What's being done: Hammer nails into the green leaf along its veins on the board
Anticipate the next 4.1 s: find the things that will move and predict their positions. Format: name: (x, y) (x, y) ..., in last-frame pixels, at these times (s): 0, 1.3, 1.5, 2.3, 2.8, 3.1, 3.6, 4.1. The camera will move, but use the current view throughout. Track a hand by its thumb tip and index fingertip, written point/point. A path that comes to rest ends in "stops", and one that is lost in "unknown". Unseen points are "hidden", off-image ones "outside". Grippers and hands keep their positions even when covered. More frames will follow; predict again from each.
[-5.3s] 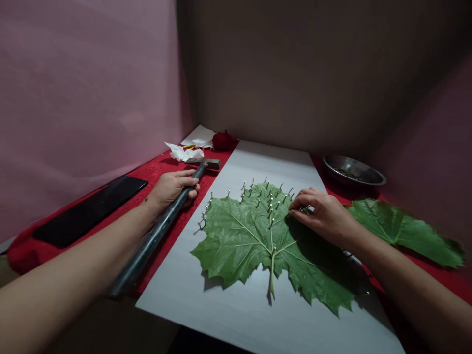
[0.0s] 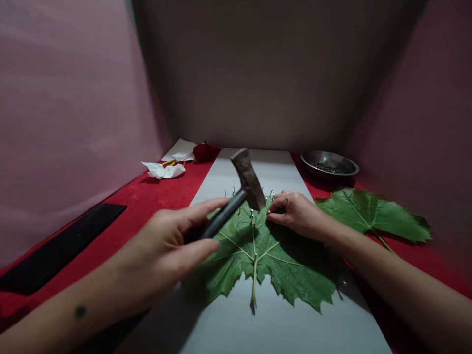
hammer with dark handle: hidden (233, 243) (235, 244) (228, 233) (236, 238) (229, 227) (230, 238) (243, 221)
right hand: (270, 216)/(270, 222) (270, 219)/(270, 223) (270, 219)/(270, 222) (269, 219)/(265, 219) (269, 218)/(267, 218) (270, 219)/(266, 217) (272, 217)/(266, 213) (305, 206)/(292, 206)

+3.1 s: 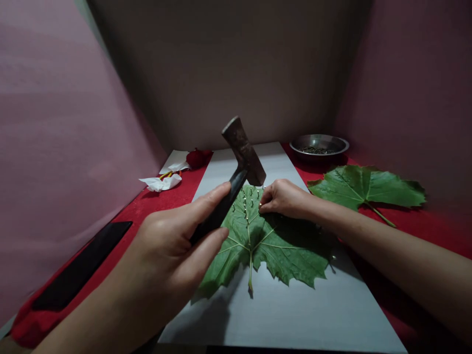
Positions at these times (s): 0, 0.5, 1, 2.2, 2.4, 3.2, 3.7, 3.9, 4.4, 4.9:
hammer with dark handle: (209, 224) (213, 234) (215, 216) (233, 237) (224, 237) (165, 216) (157, 230) (154, 233) (162, 245) (162, 250)
left hand: (228, 230)/(237, 191) (224, 236)/(238, 200) (234, 220)/(246, 178) (234, 242)/(244, 209) (233, 240)/(242, 202) (190, 199)/(184, 173) (172, 200)/(164, 188) (169, 203)/(162, 192) (176, 218)/(169, 202) (180, 216)/(181, 204)
right hand: (263, 211)/(260, 210) (264, 208)/(259, 206) (293, 192)/(281, 195) (296, 187)/(284, 187) (296, 188)/(283, 189) (294, 189)/(278, 185) (282, 204)/(266, 197) (298, 178)/(283, 177) (308, 171)/(301, 172) (308, 172)/(302, 173)

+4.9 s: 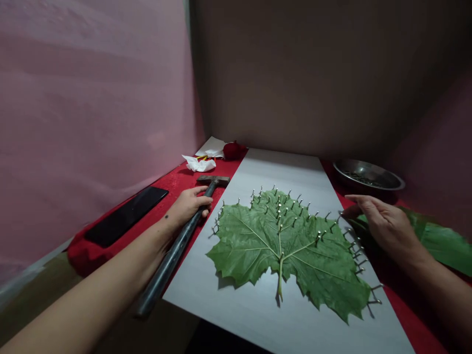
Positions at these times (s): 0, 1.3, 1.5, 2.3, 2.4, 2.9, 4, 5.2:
right hand: (360, 199)/(347, 197) (359, 198)/(349, 199) (359, 199)/(350, 199) (358, 199)/(350, 199) (358, 198)/(350, 199) (367, 188)/(363, 186) (369, 172)/(368, 170) (304, 197)/(298, 194)

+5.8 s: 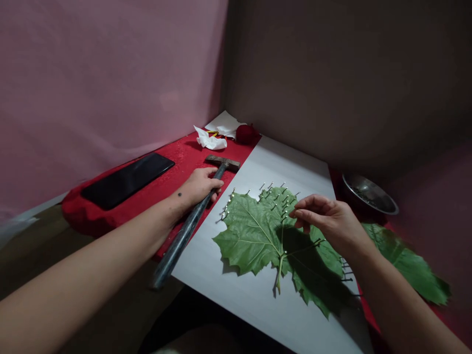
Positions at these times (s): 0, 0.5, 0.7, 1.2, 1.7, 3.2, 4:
hammer with dark handle: (200, 207) (200, 208) (200, 208) (199, 207) (199, 207) (192, 195) (196, 198)
small steel nail: (292, 212) (276, 211) (275, 211) (274, 212) stops
left hand: (225, 184)/(227, 178) (225, 185)/(227, 179) (225, 184)/(227, 177) (225, 185)/(227, 179) (225, 185)/(227, 178) (219, 173)/(221, 176) (221, 177)/(222, 183)
right hand: (294, 211)/(295, 209) (277, 211)/(276, 212) (277, 212)/(276, 214) (278, 212)/(275, 214) (276, 213)/(274, 214) (275, 213)/(271, 218) (275, 213)/(271, 218)

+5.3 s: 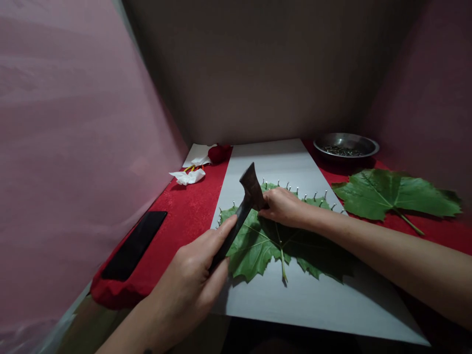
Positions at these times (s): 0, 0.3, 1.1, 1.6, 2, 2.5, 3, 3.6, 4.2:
hammer with dark handle: (225, 246) (223, 244) (221, 249) (223, 248) (223, 249) (221, 249) (218, 249) (217, 249) (213, 256)
left hand: (229, 258)/(241, 217) (227, 253)/(238, 215) (224, 250)/(234, 216) (223, 251)/(235, 217) (222, 252)/(234, 218) (220, 252)/(231, 218) (218, 253)/(230, 218) (219, 253)/(231, 219) (220, 260)/(233, 222)

